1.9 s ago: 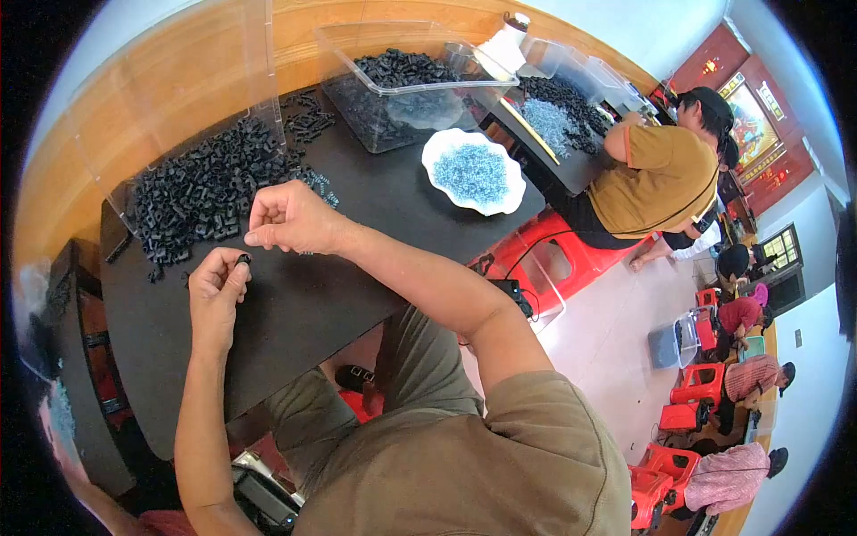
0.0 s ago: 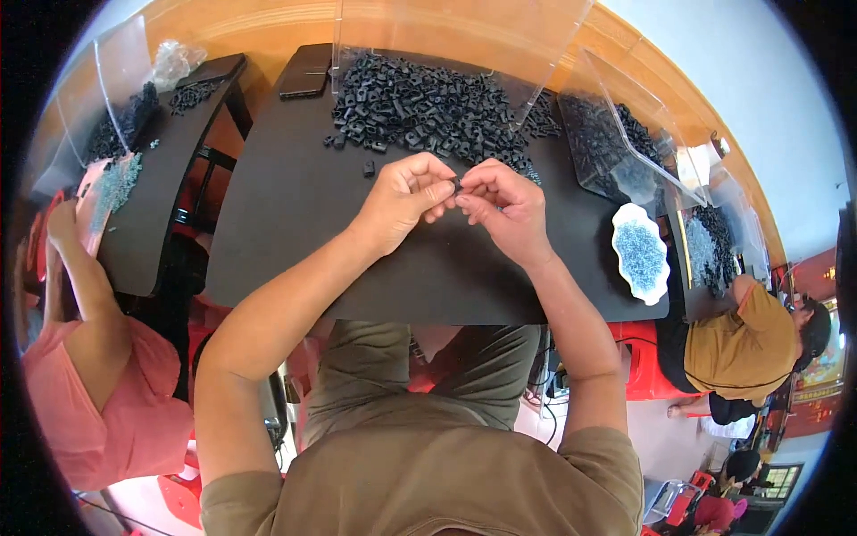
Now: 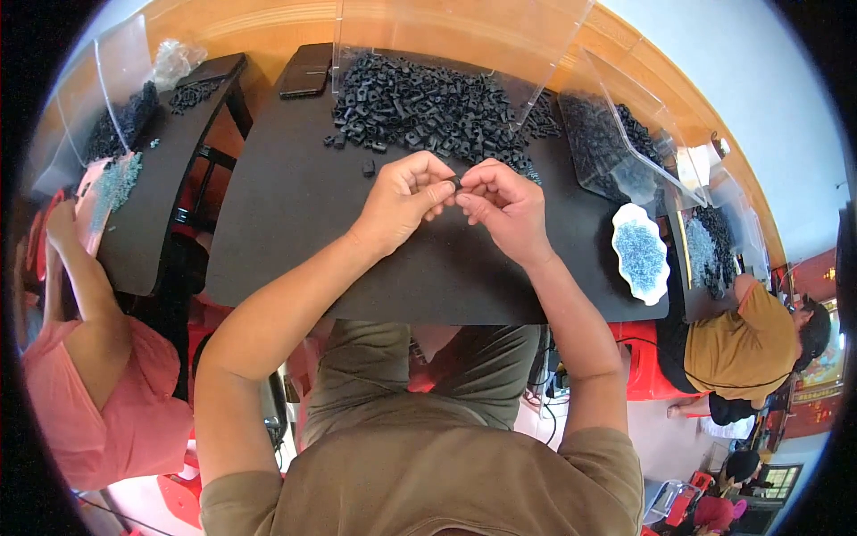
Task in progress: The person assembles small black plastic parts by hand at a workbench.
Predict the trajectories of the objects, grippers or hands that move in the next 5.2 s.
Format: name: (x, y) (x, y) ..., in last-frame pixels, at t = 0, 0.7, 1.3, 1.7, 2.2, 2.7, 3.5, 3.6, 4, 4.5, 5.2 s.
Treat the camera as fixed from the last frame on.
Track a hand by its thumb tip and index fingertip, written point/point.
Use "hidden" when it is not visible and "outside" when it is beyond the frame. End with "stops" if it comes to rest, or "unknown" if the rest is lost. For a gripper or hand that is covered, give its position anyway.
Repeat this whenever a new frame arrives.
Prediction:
small black plastic part: (455, 184) (452, 171) (377, 116) (358, 110) (349, 107) (358, 107) (445, 159) (450, 169) stops
small black plastic part: hidden hidden hidden hidden hidden hidden (470, 163) (467, 167) (461, 172) (454, 173) hidden
left hand: (451, 187)/(449, 183) (447, 178)/(452, 174) (377, 119)/(381, 121) (360, 113)/(364, 114) (353, 108)/(358, 109) (360, 110)/(364, 110) (437, 159)/(443, 157) (442, 166)/(448, 164) (446, 168)/(452, 167) (447, 172)/(448, 172) (448, 176)/(449, 176)
right hand: (462, 198)/(466, 189) (499, 171)/(495, 164) (485, 160)/(485, 157) (446, 158)/(445, 152) (448, 164)/(435, 154) (404, 145)/(405, 142) (481, 149)/(472, 155) (479, 155)/(473, 162) (470, 161)/(478, 171) (463, 165)/(470, 173) (463, 162)/(466, 168)

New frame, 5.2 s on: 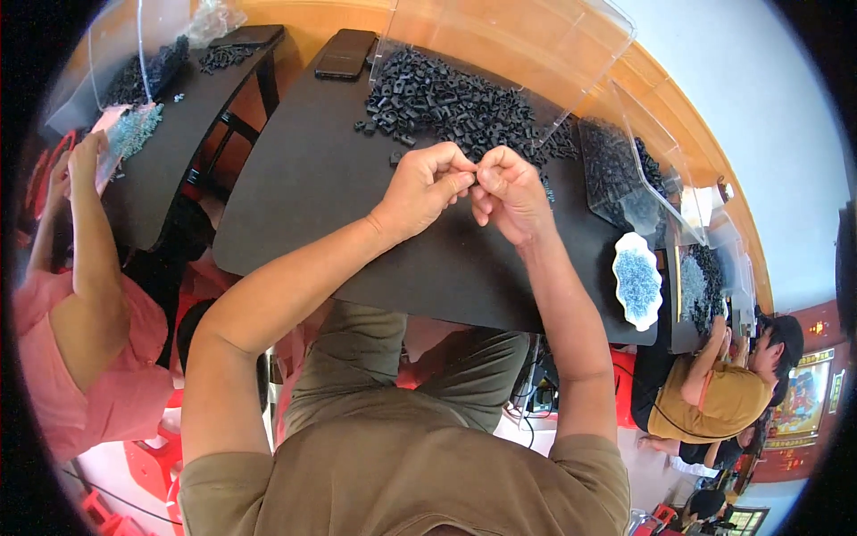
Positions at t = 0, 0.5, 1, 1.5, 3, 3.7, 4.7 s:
small black plastic part: hidden hidden hidden hidden (482, 185) (466, 157) (471, 170)
left hand: (471, 179)/(472, 179) (486, 252)/(482, 243) (483, 250)/(481, 238) (462, 166)/(460, 139) (473, 183)/(472, 188) (460, 159)/(467, 161) (464, 164)/(469, 165)
right hand: (489, 167)/(490, 173) (668, 167)/(671, 162) (494, 158)/(494, 150) (490, 163)/(492, 154) (495, 191)/(499, 190) (484, 151)/(485, 141) (490, 163)/(487, 166)

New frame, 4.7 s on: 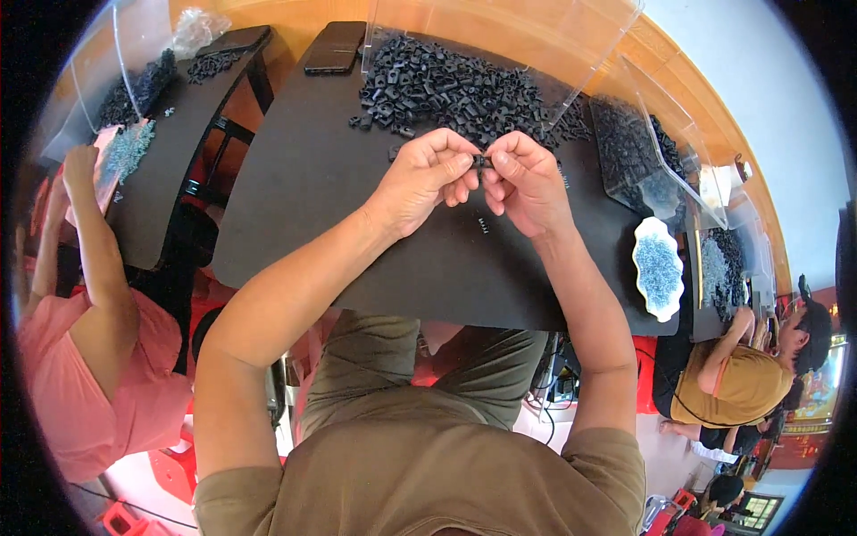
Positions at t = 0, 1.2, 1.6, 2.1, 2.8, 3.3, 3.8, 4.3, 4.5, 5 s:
small bluish metal spring: hidden hidden hidden hidden hidden hidden (547, 156) (532, 161) (534, 162) (517, 173)
left hand: (469, 156)/(474, 155) (472, 166)/(473, 169) (482, 170)/(484, 167) (461, 159)/(464, 156) (449, 159)/(459, 159) (450, 162)/(455, 156) (395, 119)/(396, 101) (427, 175)/(427, 161) (462, 156)/(472, 142) (484, 160)/(482, 165)
right hand: (497, 153)/(494, 156) (485, 162)/(489, 167) (502, 164)/(504, 161) (688, 149)/(691, 136) (508, 207)/(499, 193) (554, 157)/(552, 145) (550, 162)/(553, 155) (536, 167)/(535, 162) (539, 168)/(536, 162) (530, 176)/(527, 174)

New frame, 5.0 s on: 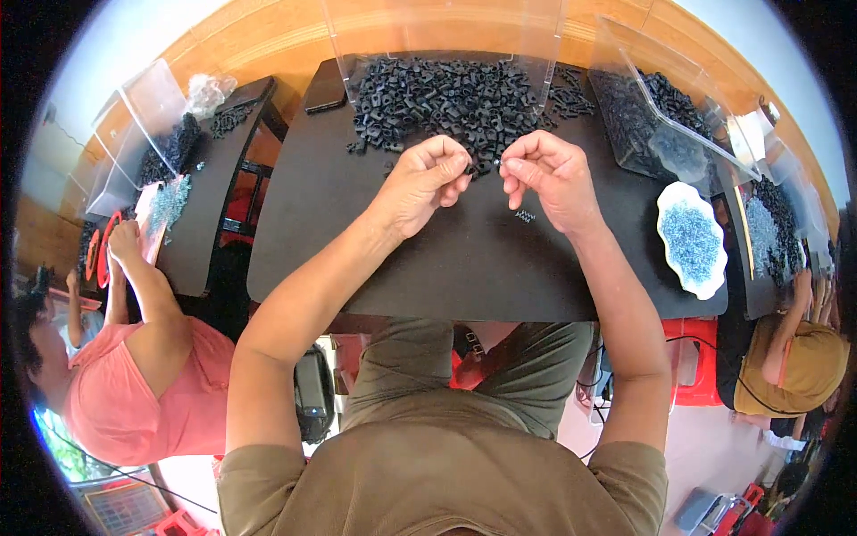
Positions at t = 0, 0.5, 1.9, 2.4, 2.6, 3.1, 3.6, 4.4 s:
small black plastic part: (470, 166) (480, 171) (470, 151) (438, 129) (442, 133) (444, 134) (440, 136) (460, 149)
left hand: (463, 157)/(466, 162) (471, 167)/(478, 161) (466, 159)/(479, 158) (432, 132)/(444, 126) (437, 138)/(447, 129) (436, 138)/(450, 134) (429, 138)/(440, 132) (451, 151)/(459, 145)
right hand: (512, 163)/(509, 160) (497, 174)/(496, 172) (554, 135)/(555, 141) (544, 142)/(544, 138) (553, 139)/(554, 135) (542, 153)/(542, 146) (497, 129)/(494, 127) (501, 131)/(494, 134)

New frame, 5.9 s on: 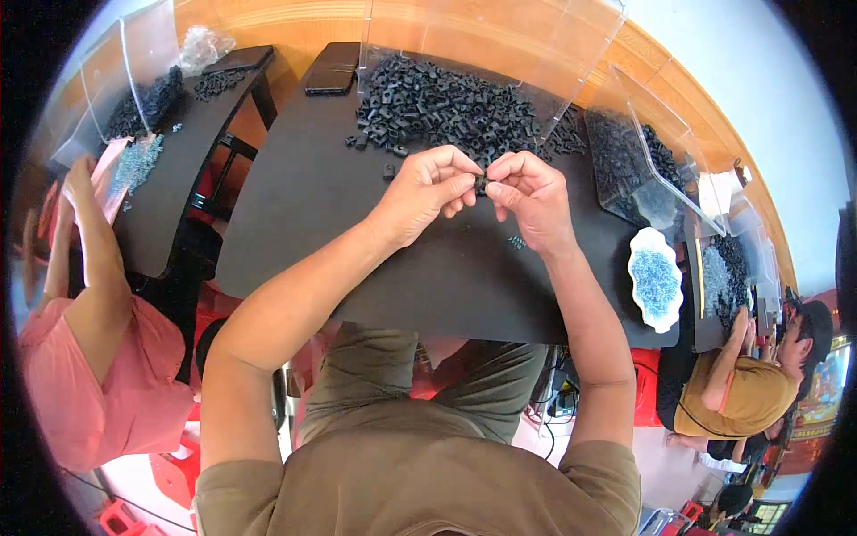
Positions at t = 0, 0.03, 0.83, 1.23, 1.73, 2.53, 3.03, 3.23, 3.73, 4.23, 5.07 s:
left hand: (474, 177)/(478, 179) (474, 176)/(479, 179) (476, 180)/(481, 181) (476, 178)/(477, 180) (484, 183)/(487, 182) (447, 159)/(449, 152) (447, 166)/(449, 160) (454, 171)/(459, 164) (475, 179)/(472, 181) (466, 172)/(474, 175) (469, 176)/(476, 175)
right hand: (491, 183)/(497, 176) (490, 185)/(496, 178) (487, 195)/(498, 194) (485, 197)/(494, 195) (488, 192)/(500, 183) (650, 155)/(654, 144) (521, 191)/(519, 179) (524, 188)/(522, 179) (513, 190)/(517, 185) (520, 240)/(519, 229) (530, 200)/(527, 192)

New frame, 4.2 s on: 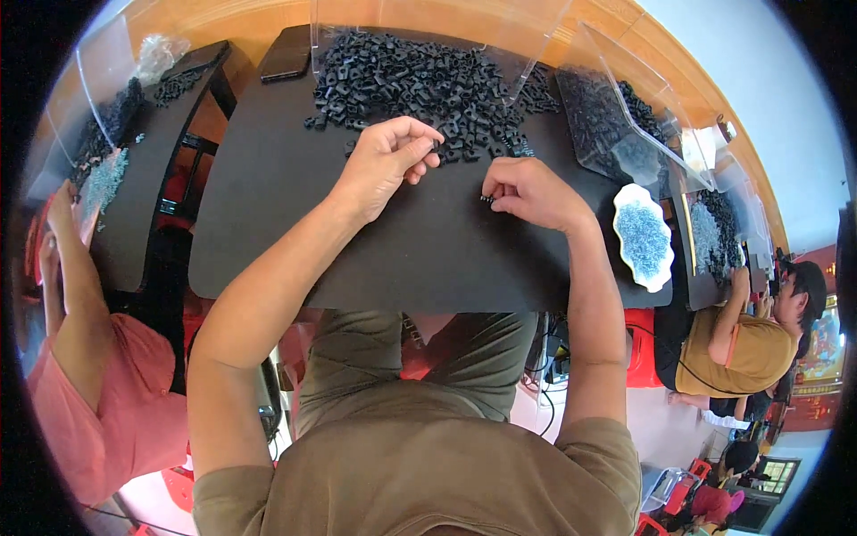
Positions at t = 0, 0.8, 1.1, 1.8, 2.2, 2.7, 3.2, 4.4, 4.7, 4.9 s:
small black plastic part: (437, 146) (439, 148) (440, 147) hidden hidden (440, 146) (452, 160) (463, 172) (447, 148) (449, 151)
small bluish metal spring: hidden hidden hidden hidden hidden (491, 164) (459, 166) hidden hidden hidden
right hand: (495, 205)/(493, 194) (503, 163)/(498, 155) (501, 165)/(502, 162) (506, 156)/(505, 152) (507, 156)/(504, 146) (502, 170)/(495, 161) (472, 168)/(466, 161) (486, 151)/(488, 150) (493, 113)/(492, 105) (482, 113)/(482, 105)

